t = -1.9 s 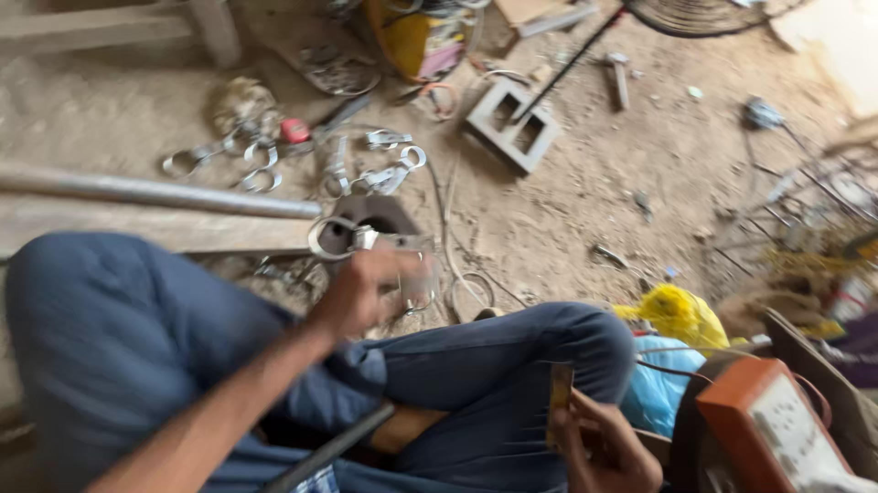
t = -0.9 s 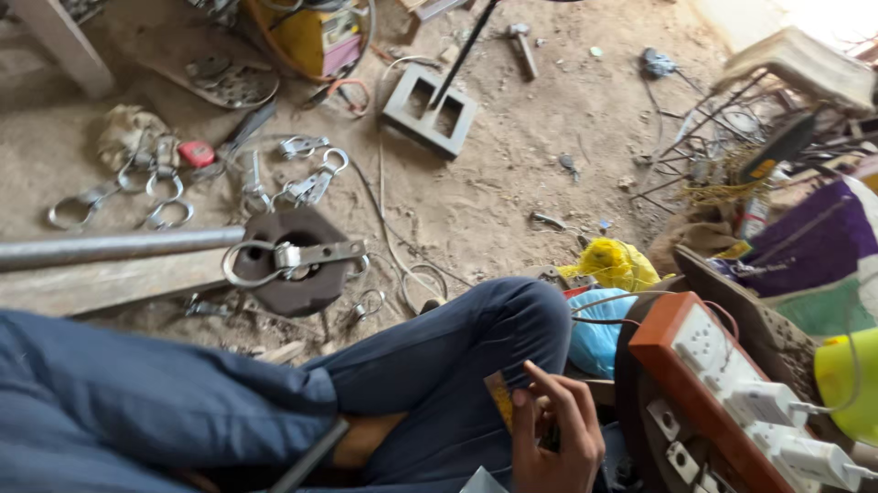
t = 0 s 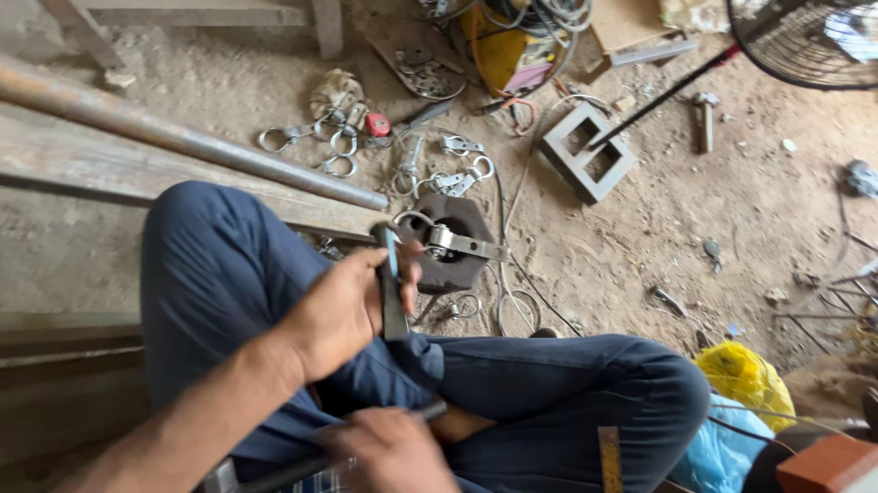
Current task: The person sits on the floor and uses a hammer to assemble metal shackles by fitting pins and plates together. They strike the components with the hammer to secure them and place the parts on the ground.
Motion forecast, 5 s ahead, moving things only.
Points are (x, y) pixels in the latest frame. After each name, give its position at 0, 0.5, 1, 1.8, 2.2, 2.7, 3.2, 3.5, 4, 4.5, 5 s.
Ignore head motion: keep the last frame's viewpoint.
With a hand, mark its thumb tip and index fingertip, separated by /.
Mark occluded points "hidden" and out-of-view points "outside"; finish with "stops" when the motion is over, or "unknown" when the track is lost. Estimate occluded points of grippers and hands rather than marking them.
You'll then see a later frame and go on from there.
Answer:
steel hammer with dark handle: (322, 459) (395, 456) (467, 343) (447, 340) (446, 337) (448, 336) (463, 341) (469, 342) (468, 341) (458, 342) (457, 340)
steel chisel: (391, 282) (431, 163) (462, 186) (486, 218) (487, 220) (488, 220) (433, 189) (413, 175) (462, 213) stops
left hand: (380, 246)/(418, 245) (431, 151)/(439, 148) (467, 198)/(472, 175) (496, 227)/(495, 219) (496, 229)/(496, 220) (498, 234)/(498, 224) (445, 198)/(451, 181) (419, 178)/(419, 156) (470, 221)/(474, 213) stops
right hand: (337, 466)/(326, 432) (287, 451)/(294, 428) (492, 363)/(465, 355) (488, 352)/(461, 346) (490, 350)/(462, 343) (483, 348)/(461, 344) (476, 354)/(456, 348) (475, 350)/(453, 345) stops

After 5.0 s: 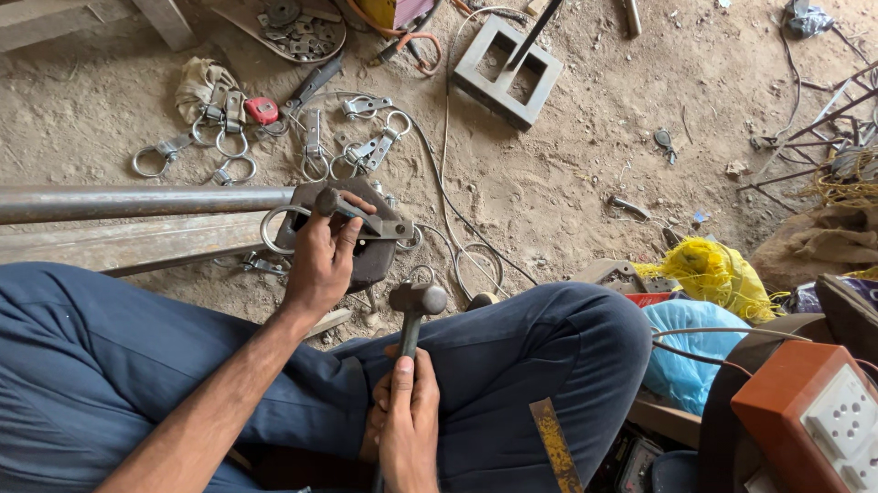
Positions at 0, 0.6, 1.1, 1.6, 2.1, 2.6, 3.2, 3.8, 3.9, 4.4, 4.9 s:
steel hammer with dark handle: (410, 336) (408, 336) (409, 338) (420, 316) (745, 196) (433, 355) (429, 368) (435, 370) (433, 343) (410, 286) (408, 285)
steel chisel: (344, 208) (347, 212) (370, 220) (376, 224) (378, 215) (381, 211) (368, 123) (361, 138) (298, 150) (296, 182) (296, 191)
left hand: (360, 217)/(365, 208) (364, 219)/(368, 211) (383, 232)/(379, 224) (381, 237)/(378, 224) (375, 232)/(379, 224) (385, 218)/(392, 221) (381, 151)/(373, 121) (368, 149)/(371, 133) (323, 160)/(308, 147) (319, 186)/(300, 200) (317, 198)/(303, 206)
right hand: (407, 358)/(385, 356) (405, 357)/(384, 356) (404, 360)/(384, 358) (411, 337)/(397, 346) (506, 322)/(511, 316) (441, 395)/(415, 394) (438, 398)/(411, 405) (381, 401)/(408, 384) (389, 370)/(412, 339) (383, 295)/(396, 269) (378, 305)/(389, 286)

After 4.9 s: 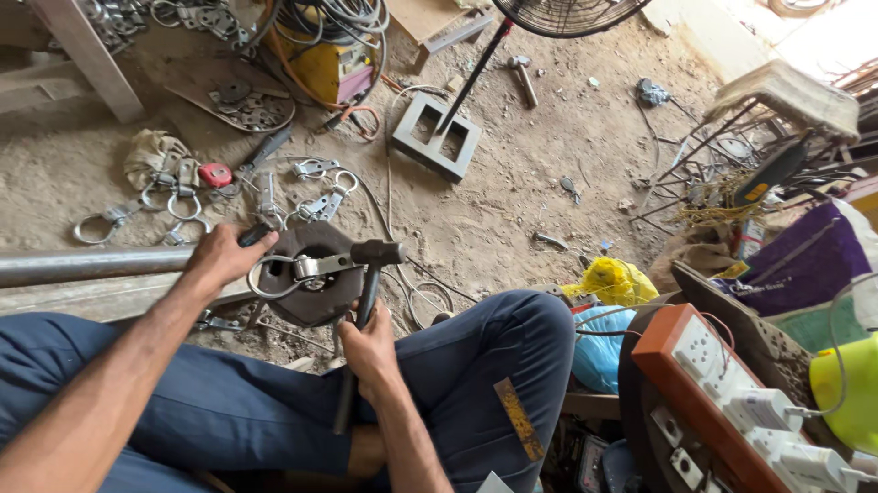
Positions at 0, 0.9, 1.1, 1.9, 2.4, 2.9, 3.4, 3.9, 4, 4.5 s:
steel hammer with dark handle: (366, 304) (378, 333) (372, 367) (368, 356) (371, 351) (381, 340) (474, 237) (407, 362) stops
steel chisel: (252, 236) (217, 197) (244, 200) (330, 238) (340, 242) (343, 247) (341, 247) (326, 231) (325, 230) (314, 235)
left hand: (273, 239)/(259, 250) (226, 195)/(238, 211) (248, 195)/(259, 188) (348, 248)/(342, 239) (355, 253)/(350, 244) (353, 259)/(351, 248) (346, 256)/(348, 242) (341, 243)/(338, 226) (334, 241)/(333, 224) (331, 243)/(332, 233)
right hand: (341, 324)/(349, 306) (356, 372)/(364, 329) (356, 417)/(349, 393) (352, 406)/(351, 388) (354, 405)/(353, 383) (375, 357)/(364, 381) (417, 289)/(421, 322) (415, 399)/(408, 378) (411, 404)/(404, 381) (411, 378)/(386, 397)

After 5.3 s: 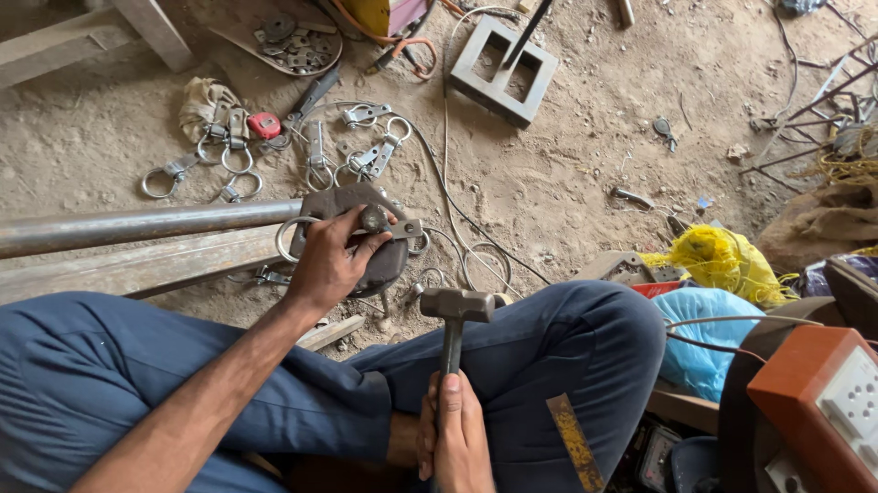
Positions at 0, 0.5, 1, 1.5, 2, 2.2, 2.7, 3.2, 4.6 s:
steel hammer with dark handle: (451, 345) (441, 340) (465, 269) (456, 366) (432, 360) (433, 356) (427, 349) (520, 229) (424, 345)
steel chisel: (372, 220) (379, 218) (386, 224) (346, 198) (354, 204) (364, 207) (373, 202) (383, 205) (362, 206)
left hand: (389, 235)/(388, 223) (391, 236)/(390, 222) (390, 235)/(389, 223) (362, 209)/(360, 203) (370, 214)/(369, 209) (376, 219)/(375, 209) (382, 218)/(380, 207) (385, 218)/(385, 204) (380, 217)/(374, 208)
right hand: (456, 373)/(427, 395) (436, 371)/(418, 384) (470, 301)/(457, 289) (455, 400)/(443, 392) (429, 389)/(408, 407) (429, 389)/(409, 398) (419, 380)/(405, 393) (474, 277)/(464, 269) (419, 373)/(403, 402)

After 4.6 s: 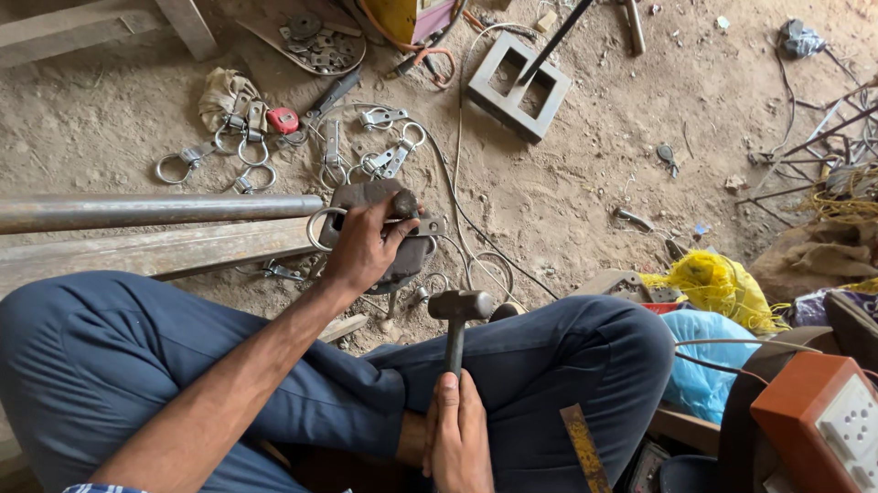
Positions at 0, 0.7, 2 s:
steel hammer with dark handle: (454, 345) (512, 248) (445, 324)
steel chisel: (401, 208) (414, 220) (333, 153)
left hand: (418, 220)/(410, 211) (419, 227)/(418, 217) (362, 178)/(347, 171)
right hand: (450, 371)/(432, 398) (495, 300)/(487, 320) (417, 340)/(434, 310)

